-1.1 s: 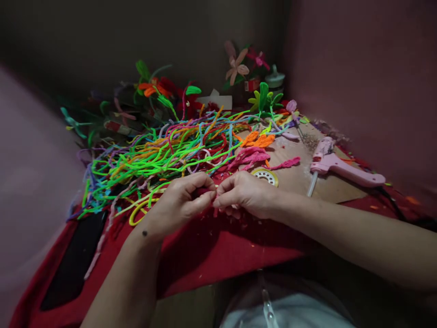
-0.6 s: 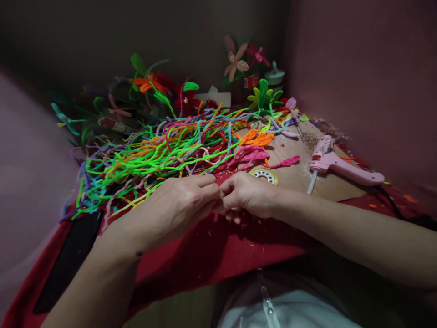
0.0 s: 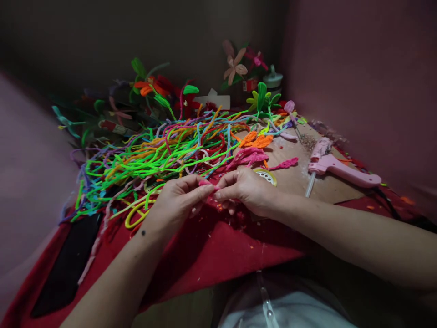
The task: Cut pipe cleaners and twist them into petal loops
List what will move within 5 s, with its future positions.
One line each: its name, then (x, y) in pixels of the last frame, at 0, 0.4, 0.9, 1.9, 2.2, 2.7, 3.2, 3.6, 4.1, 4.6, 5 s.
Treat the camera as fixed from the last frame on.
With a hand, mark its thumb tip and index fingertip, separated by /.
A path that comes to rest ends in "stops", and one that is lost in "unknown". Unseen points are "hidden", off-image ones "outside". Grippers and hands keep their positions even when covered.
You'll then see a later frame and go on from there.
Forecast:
pink pipe cleaner petal: (209, 185) (208, 185) (212, 188) (218, 173) (217, 173) (220, 173) (217, 177) (220, 173) stops
left hand: (214, 185)/(211, 189) (215, 184)/(211, 191) (217, 184)/(212, 192) (210, 190)/(212, 201) (207, 187)/(209, 199) (223, 181)/(220, 186) (218, 180)/(216, 192) (217, 182)/(216, 189) (220, 185)/(218, 190) (221, 183)/(216, 192) (217, 181)/(216, 187)
right hand: (213, 200)/(219, 199) (207, 197)/(218, 206) (211, 205)/(224, 199) (212, 181)/(225, 188) (211, 181)/(222, 189) (216, 180)/(219, 182) (215, 170)/(220, 179) (213, 176)/(221, 178) (213, 174)/(220, 181) (217, 167)/(224, 182) (214, 174)/(220, 180)

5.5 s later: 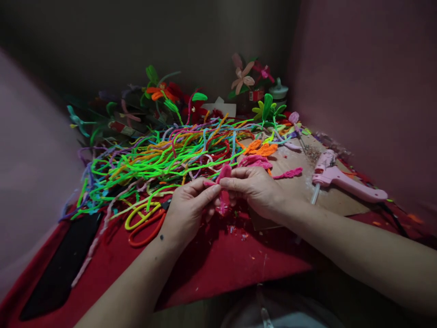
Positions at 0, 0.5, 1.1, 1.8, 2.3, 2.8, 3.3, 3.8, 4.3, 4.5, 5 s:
pink pipe cleaner petal: (224, 179) (215, 191) (219, 181) (218, 187) (215, 183) (216, 199) (221, 181) (228, 176) stops
left hand: (223, 187)/(221, 194) (219, 188)/(218, 189) (222, 188)/(217, 191) (220, 199)/(221, 203) (218, 191)/(220, 186) (220, 183)/(222, 191) (222, 195)/(219, 202) (232, 194)/(228, 198) (229, 193)/(225, 180) (227, 190)/(225, 185) (223, 195)/(220, 198)
right hand: (219, 182)/(222, 189) (212, 202)/(224, 213) (216, 189)/(228, 198) (216, 191)/(221, 200) (216, 191)/(221, 197) (219, 201)/(227, 207) (217, 190)/(226, 191) (221, 183)/(227, 185) (221, 186)/(224, 188) (220, 187)/(225, 187) (225, 180)/(228, 182)

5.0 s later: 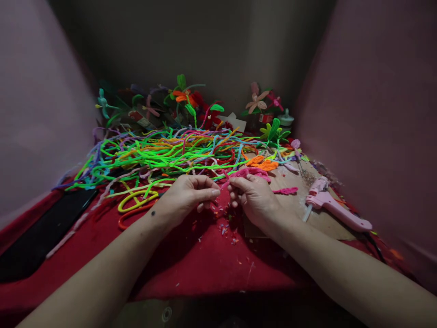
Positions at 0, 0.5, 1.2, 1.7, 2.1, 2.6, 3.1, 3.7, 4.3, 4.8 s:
scissors with yellow and orange handles: (141, 203) (141, 203) (141, 203) (141, 203) (141, 203) (141, 203) (141, 203) (141, 203) (152, 200) (152, 207)
left hand: (224, 193)/(220, 196) (218, 182)/(216, 192) (224, 186)/(215, 188) (222, 184)/(216, 192) (219, 182)/(215, 190) (220, 183)/(215, 192) (219, 186)/(214, 193) (217, 186)/(211, 198) (135, 205)/(146, 205) (141, 221)/(134, 227)

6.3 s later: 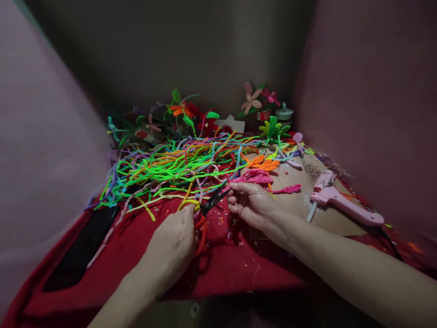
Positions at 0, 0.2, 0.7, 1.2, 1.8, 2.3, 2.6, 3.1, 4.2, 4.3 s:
pink pipe cleaner petal: (234, 183) (233, 183) (236, 182) (226, 191) (229, 189) (228, 190) (228, 194) (221, 197) (238, 173) (246, 173)
scissors with yellow and orange handles: (202, 213) (200, 214) (188, 215) (153, 213) (149, 215) stops
left hand: (188, 226)/(195, 221) (185, 223)/(193, 223) (169, 233)/(178, 227) (157, 211)/(155, 216) (218, 200)/(222, 200) (222, 200)/(222, 207) (221, 205)/(219, 211) (214, 197)/(220, 209) (234, 181)/(230, 188) (244, 173)/(239, 183)
right hand: (230, 188)/(234, 187) (231, 188)/(233, 188) (230, 189)/(232, 191) (222, 194)/(225, 198) (222, 196)/(225, 203) (222, 194)/(223, 200) (223, 198)/(229, 205) (219, 198)/(224, 203) (204, 231)/(212, 233) (203, 237)/(211, 238)

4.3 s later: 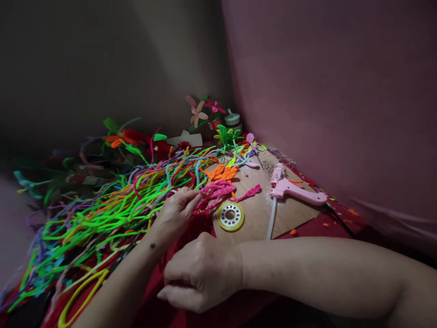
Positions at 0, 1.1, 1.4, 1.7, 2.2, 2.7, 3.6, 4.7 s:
pink pipe cleaner petal: (250, 193) (248, 192) (241, 189) (227, 191) (227, 191) hidden hidden hidden
left hand: (201, 195)/(201, 206) (235, 199)/(236, 204) (217, 199)/(217, 205) unknown
right hand: (159, 298)/(174, 290) (162, 307)/(182, 296) (166, 301)/(185, 291) (165, 312)/(185, 299) (169, 310)/(187, 300) (166, 306)/(182, 293) (169, 309)/(187, 299) (172, 298)/(191, 294)

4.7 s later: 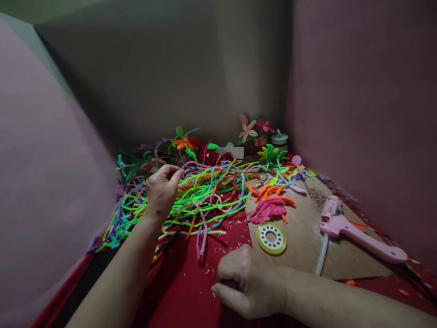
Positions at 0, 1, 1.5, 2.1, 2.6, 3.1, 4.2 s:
scissors with yellow and orange handles: (160, 252) (160, 252) (160, 252) (160, 252) (160, 252) (160, 252) (150, 263)
long pink pipe cleaner: (195, 164) (188, 157) (234, 208) (239, 192) (260, 205) (285, 218) (274, 201)
left hand: (183, 171)/(183, 173) (171, 178)/(169, 177) (217, 224)/(224, 219) (205, 217)/(204, 216) (219, 223)/(222, 227) (222, 227)/(225, 229) (156, 249)/(159, 249)
right hand: (217, 293)/(234, 297) (217, 259)/(217, 267) (239, 203)/(235, 207) (246, 196)/(244, 194) (230, 217)/(231, 219) (228, 223)/(228, 222) (227, 227)/(227, 233)

